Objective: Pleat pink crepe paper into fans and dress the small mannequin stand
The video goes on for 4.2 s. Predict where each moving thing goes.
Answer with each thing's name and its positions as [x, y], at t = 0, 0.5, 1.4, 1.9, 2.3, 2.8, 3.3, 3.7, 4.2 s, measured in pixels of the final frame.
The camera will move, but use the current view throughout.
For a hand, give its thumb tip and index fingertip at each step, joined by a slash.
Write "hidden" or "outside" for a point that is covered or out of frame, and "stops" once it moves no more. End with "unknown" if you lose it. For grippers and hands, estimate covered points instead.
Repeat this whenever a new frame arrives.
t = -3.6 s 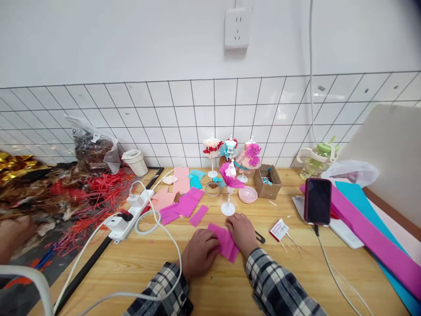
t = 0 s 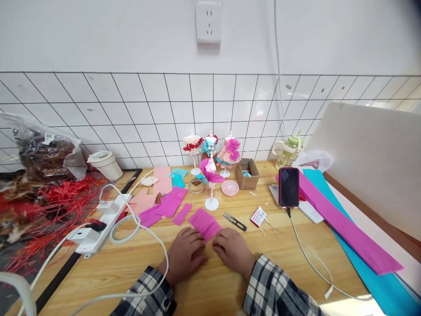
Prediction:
left hand: [207, 257]/[206, 250] [199, 239]/[202, 238] [203, 242]/[204, 241] stops
right hand: [214, 248]/[214, 248] [211, 244]/[212, 243] [208, 243]/[209, 243] [210, 242]/[210, 244] stops

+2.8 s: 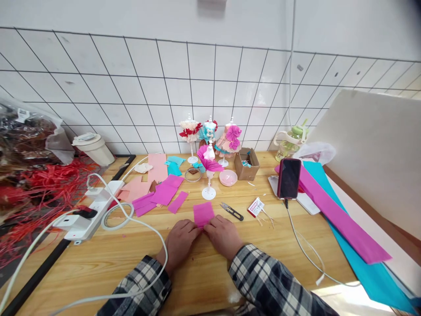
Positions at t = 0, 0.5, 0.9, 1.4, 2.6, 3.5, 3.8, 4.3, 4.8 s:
pink crepe paper piece: [203, 215] [204, 217] [204, 217] [204, 219] [200, 225] [200, 223] [202, 215] [198, 216] [198, 217]
left hand: [198, 233]/[202, 232] [199, 232]/[202, 232] [199, 231]/[202, 231] [199, 231]/[201, 232] [199, 232]/[201, 230] [197, 226]/[198, 219] [202, 224]/[204, 216] [201, 221]/[202, 218] [201, 221]/[202, 217]
right hand: [207, 231]/[208, 233] [205, 230]/[208, 233] [206, 230]/[208, 233] [206, 229]/[208, 232] [206, 230]/[207, 231] [206, 226]/[207, 228] [207, 221]/[205, 222] [203, 222]/[201, 224] [203, 222]/[201, 224]

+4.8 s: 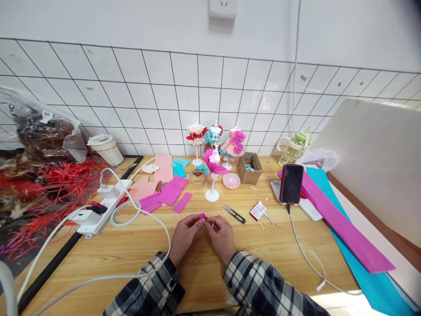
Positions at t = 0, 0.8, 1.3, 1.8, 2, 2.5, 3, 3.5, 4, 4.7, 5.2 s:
pink crepe paper piece: [203, 217] [207, 223] [207, 225] [209, 226] [211, 224] [208, 221] [208, 226] [209, 228] [208, 228] [197, 215] [204, 217]
thin twist tie: [262, 226] [262, 226] [262, 226] [262, 226] [262, 226] hidden hidden hidden hidden [209, 206] [208, 207]
left hand: [205, 221]/[206, 217] [207, 223]/[209, 223] [206, 224]/[208, 226] [207, 225]/[210, 226] [208, 223]/[212, 224] [208, 209]/[209, 210] [209, 216]/[209, 216] [211, 219]/[210, 219] [211, 219]/[209, 219] [198, 209]/[197, 207] [209, 209]/[208, 207]
right hand: [207, 223]/[205, 224] [210, 223]/[208, 225] [210, 226]/[206, 224] [211, 225]/[207, 226] [215, 223]/[211, 224] [268, 223]/[267, 225] [259, 220]/[257, 219] [262, 214]/[259, 217] [260, 207]/[258, 206] [209, 212]/[209, 212] [209, 208]/[210, 206]

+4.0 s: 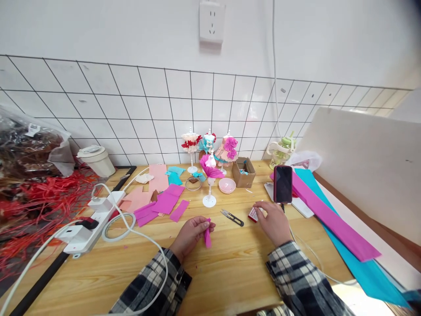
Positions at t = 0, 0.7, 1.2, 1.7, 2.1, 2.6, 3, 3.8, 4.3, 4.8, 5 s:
pink crepe paper piece: [208, 233] [196, 221] [203, 223] [200, 222] [202, 222] [199, 223] [205, 220] [202, 220] [201, 226] stops
thin twist tie: hidden [207, 211] [207, 212] [205, 212] [207, 212] [204, 212] [209, 218] [206, 222] [208, 215] [209, 225] [210, 226]
left hand: [210, 224]/[209, 224] [197, 214]/[196, 213] [208, 214]/[206, 213] [204, 213]/[205, 211] [206, 213]/[206, 212] [204, 212]/[204, 211] [207, 220]/[209, 223] [204, 221]/[204, 222] [207, 217]/[207, 215] [208, 227]/[210, 228] [208, 229]/[210, 230]
right hand: [257, 208]/[254, 208] [208, 217]/[208, 217] [207, 213]/[208, 212] [206, 215]/[205, 214] [206, 213]/[206, 214] [204, 216]/[204, 214] [210, 218]/[209, 218] [209, 221]/[210, 223] [207, 217]/[209, 219] [210, 224]/[208, 225] [211, 224]/[210, 224]

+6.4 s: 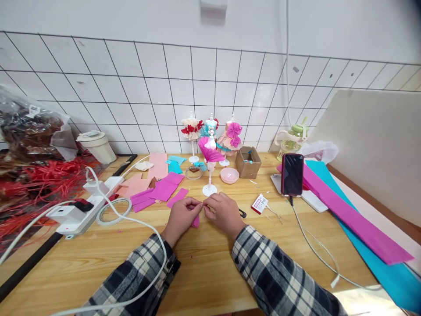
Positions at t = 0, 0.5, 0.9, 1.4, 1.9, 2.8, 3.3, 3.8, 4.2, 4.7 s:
pink crepe paper piece: [196, 219] [198, 215] [196, 213] [194, 201] [198, 207] [203, 197] [212, 210] [210, 205] stops
left hand: [203, 205]/[202, 207] [205, 204]/[204, 207] [199, 200]/[204, 205] [194, 194]/[193, 195] [200, 199]/[197, 189] [206, 204]/[206, 200] [211, 212]/[209, 211] [208, 207]/[207, 207] [205, 202]/[205, 203] [204, 201]/[203, 201]
right hand: [205, 207]/[204, 208] [207, 203]/[207, 204] [206, 202]/[206, 203] [208, 202]/[207, 200] [204, 205]/[203, 208] [209, 197]/[208, 199] [207, 201]/[208, 204] [216, 190]/[210, 199] [209, 198]/[210, 200] [216, 192]/[213, 195]

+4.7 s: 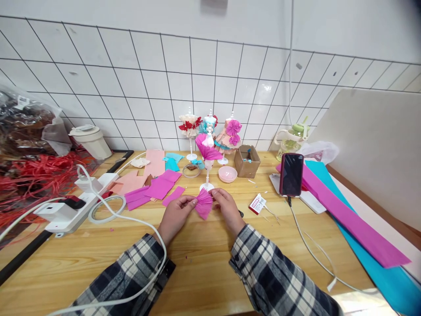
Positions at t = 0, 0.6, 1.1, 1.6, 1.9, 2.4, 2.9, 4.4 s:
pink crepe paper piece: [204, 204] [204, 204] [211, 201] [208, 195] [208, 198] [204, 207] stops
left hand: [200, 201]/[200, 201] [201, 201]/[199, 200] [203, 206]/[202, 208] [196, 198]/[198, 204] [187, 193]/[194, 203] [191, 202]/[185, 213] [188, 209]/[181, 222] [272, 211]/[275, 210]
right hand: [213, 192]/[210, 195] [207, 197]/[207, 189] [205, 199]/[210, 189] [205, 200]/[209, 189] [206, 202]/[205, 196] [227, 209]/[220, 191] [256, 243]/[248, 231] [280, 213]/[279, 214]

